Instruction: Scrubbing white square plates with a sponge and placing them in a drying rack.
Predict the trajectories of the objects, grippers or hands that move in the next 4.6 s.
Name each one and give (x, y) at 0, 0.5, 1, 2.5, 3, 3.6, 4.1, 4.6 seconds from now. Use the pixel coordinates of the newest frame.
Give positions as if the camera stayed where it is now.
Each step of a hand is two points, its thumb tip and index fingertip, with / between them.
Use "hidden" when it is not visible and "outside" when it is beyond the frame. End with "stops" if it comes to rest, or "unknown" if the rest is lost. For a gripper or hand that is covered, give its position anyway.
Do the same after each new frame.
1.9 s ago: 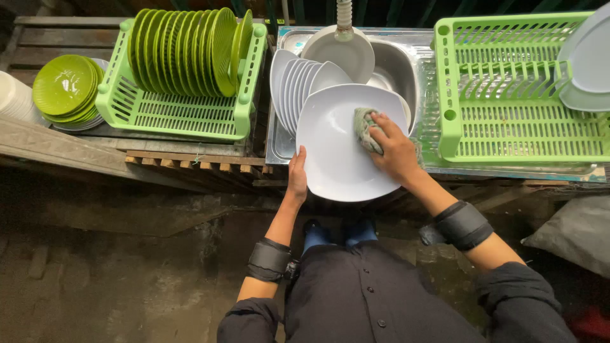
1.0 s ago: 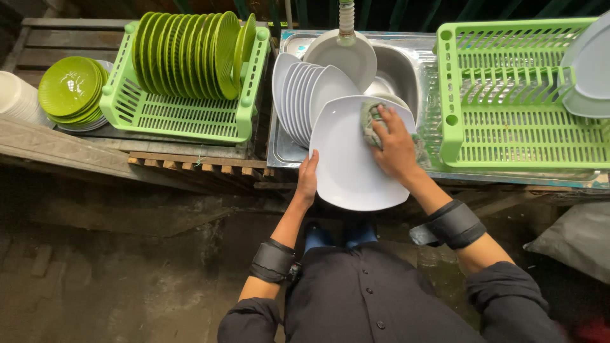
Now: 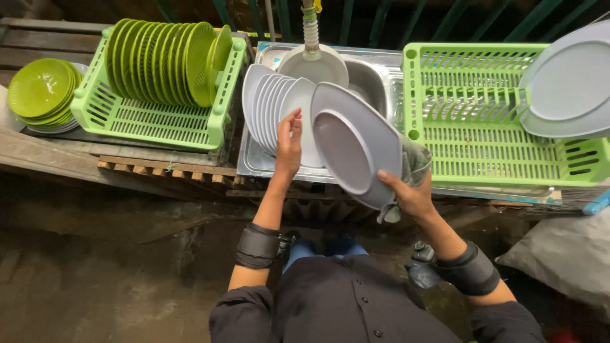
white square plate: (355, 145) (358, 163) (336, 165) (321, 141) (319, 145) (325, 150) (330, 157) (320, 119)
green checked dishcloth: (410, 171) (431, 160) (369, 111) (333, 154) (317, 172) (335, 133) (314, 139) (306, 177)
left hand: (296, 120)/(298, 108) (294, 141)/(315, 141) (307, 149)/(319, 154) (274, 135)/(289, 151) (274, 138)/(291, 147) (284, 145)/(289, 167) (291, 151)/(303, 162) (265, 133)/(286, 126)
right hand: (383, 174)/(394, 146) (415, 148)/(414, 135) (366, 121)/(373, 107) (334, 165)/(332, 154) (326, 190)/(312, 169) (325, 144)/(333, 133) (315, 161)/(310, 137) (306, 185)/(296, 174)

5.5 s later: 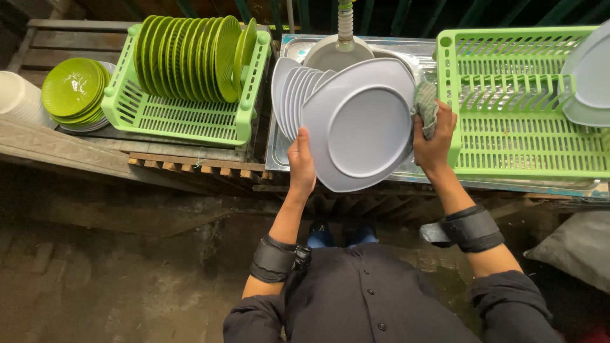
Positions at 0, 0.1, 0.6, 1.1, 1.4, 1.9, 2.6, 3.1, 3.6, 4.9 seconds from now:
white square plate: (360, 125) (362, 132) (368, 150) (361, 143) (370, 146) (378, 132) (380, 155) (363, 157) (367, 156) (369, 153)
green checked dishcloth: (426, 105) (423, 99) (360, 119) (411, 90) (357, 124) (414, 145) (448, 128) (438, 117) (370, 132) (352, 141)
left hand: (301, 130)/(320, 125) (305, 131)/(326, 138) (333, 137)/(340, 142) (329, 136)/(332, 154) (338, 134)/(346, 139) (379, 161)/(379, 154) (325, 131)/(314, 116) (303, 139)/(327, 137) (318, 144)/(332, 138) (332, 145)/(339, 157)
right hand: (417, 118)/(430, 102) (416, 110)/(426, 95) (362, 140)/(360, 121) (402, 96)/(415, 89) (351, 138)/(351, 123) (450, 88)/(412, 92) (440, 127)/(420, 123) (436, 117)/(442, 108) (356, 144)/(366, 127) (347, 159)/(348, 139)

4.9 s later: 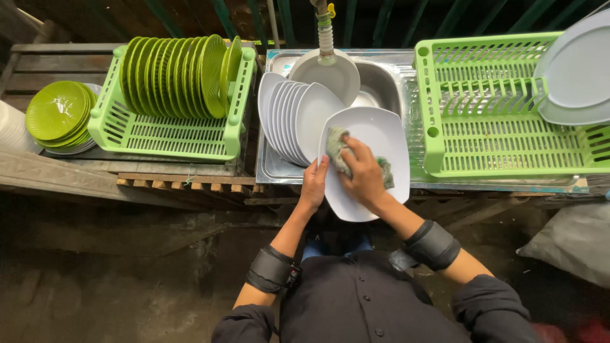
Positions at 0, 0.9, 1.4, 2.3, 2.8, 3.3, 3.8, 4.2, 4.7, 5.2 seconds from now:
white square plate: (364, 163) (358, 148) (357, 149) (349, 146) (348, 146) (355, 152) (346, 152) (350, 159) (292, 151) (213, 185)
green checked dishcloth: (346, 152) (369, 142) (338, 167) (370, 151) (335, 178) (361, 143) (374, 141) (334, 162) (340, 160) (302, 136)
left hand: (327, 157)/(335, 168) (314, 151)/(327, 146) (311, 152)/(325, 149) (304, 151)/(319, 145) (302, 151)/(315, 153) (313, 153)/(323, 145) (307, 154)/(316, 146) (307, 159)/(317, 151) (251, 168)/(259, 159) (168, 224)/(181, 204)
right hand: (342, 170)/(342, 150) (361, 155)/(367, 142) (336, 182)/(333, 163) (366, 171)/(368, 154) (334, 191)/(329, 175) (355, 156)/(359, 142) (369, 154)/(376, 140) (331, 178)/(323, 160) (344, 171)/(333, 161) (297, 145)/(298, 134)

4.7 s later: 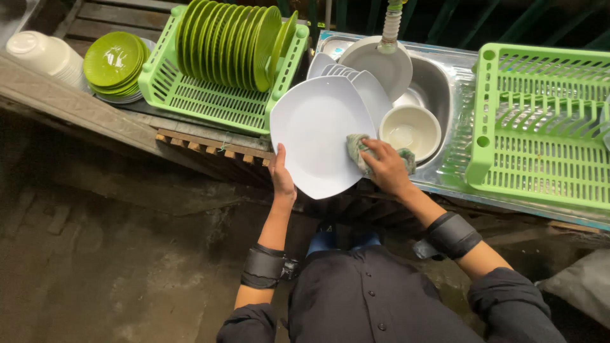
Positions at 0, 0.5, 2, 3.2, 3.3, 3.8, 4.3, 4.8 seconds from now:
white square plate: (323, 136) (244, 155) (353, 146) (486, 178) (486, 178) (481, 200) (594, 201) outside
green checked dishcloth: (368, 153) (333, 123) hidden (325, 165) stops
left hand: (280, 146)/(288, 139) (191, 187)/(205, 169) (300, 149)/(304, 139) (460, 180)/(454, 167) (459, 178)/(454, 164) (443, 159)/(464, 163) (533, 198)/(527, 184) outside
right hand: (372, 166)/(363, 153) (328, 131)/(332, 119) (400, 148)/(394, 141) (598, 198)/(561, 188) outside/(585, 186) (573, 243)/(576, 232) outside outside

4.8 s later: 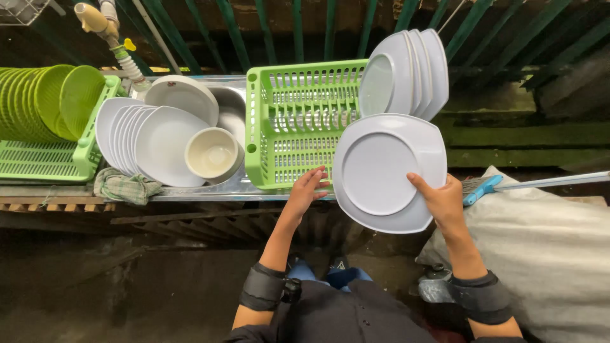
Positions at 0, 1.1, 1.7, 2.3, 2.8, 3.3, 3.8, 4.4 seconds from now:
white square plate: (390, 173) (374, 106) (373, 106) (374, 98) stops
left hand: (318, 171)/(324, 166) (338, 118)/(342, 120) (327, 126)/(333, 123) (315, 169)/(315, 159) (309, 183)/(310, 174) (246, 181)/(251, 172) (167, 176)/(181, 166) (176, 169)/(194, 159)
right hand: (411, 176)/(415, 171) (371, 91)/(393, 81) (378, 113)/(400, 88) (418, 168)/(398, 157) (416, 174)/(392, 165) (359, 165)/(346, 156) (306, 175)/(305, 163) (308, 169)/(301, 156)

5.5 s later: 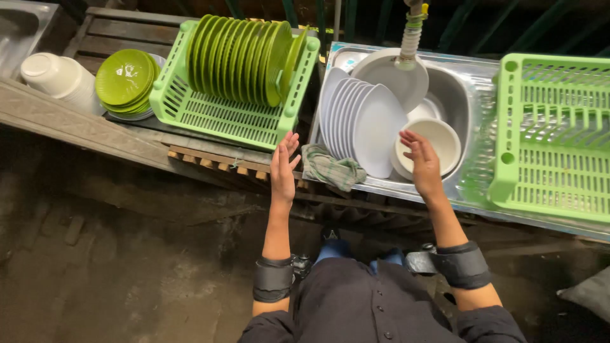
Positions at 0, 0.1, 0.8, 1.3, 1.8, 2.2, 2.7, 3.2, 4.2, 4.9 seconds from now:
green checked dishcloth: (333, 169) (333, 169) (325, 170) (371, 181) (416, 187) (429, 191) (435, 188) (433, 136) (365, 182) (369, 153)
white square plate: (379, 131) (379, 131) (379, 131) (379, 131) (366, 126) (369, 125) (356, 112) (354, 124) (388, 158) (385, 171)
left hand: (280, 146)/(289, 131) (263, 145)/(274, 132) (256, 154)/(267, 142) (315, 134)/(320, 129) (352, 130)/(337, 122) (360, 120)/(345, 121) (342, 108)/(337, 96) (310, 123)/(323, 121) (337, 153)/(355, 156) (341, 159)/(354, 155)
right hand: (415, 142)/(406, 131) (358, 158)/(360, 140) (314, 184)/(313, 160) (373, 173)/(370, 163) (435, 172)/(416, 164) (448, 177)/(425, 167) (450, 168)/(425, 165) (424, 138)/(428, 122) (359, 195)/(352, 178) (366, 165)/(363, 149)

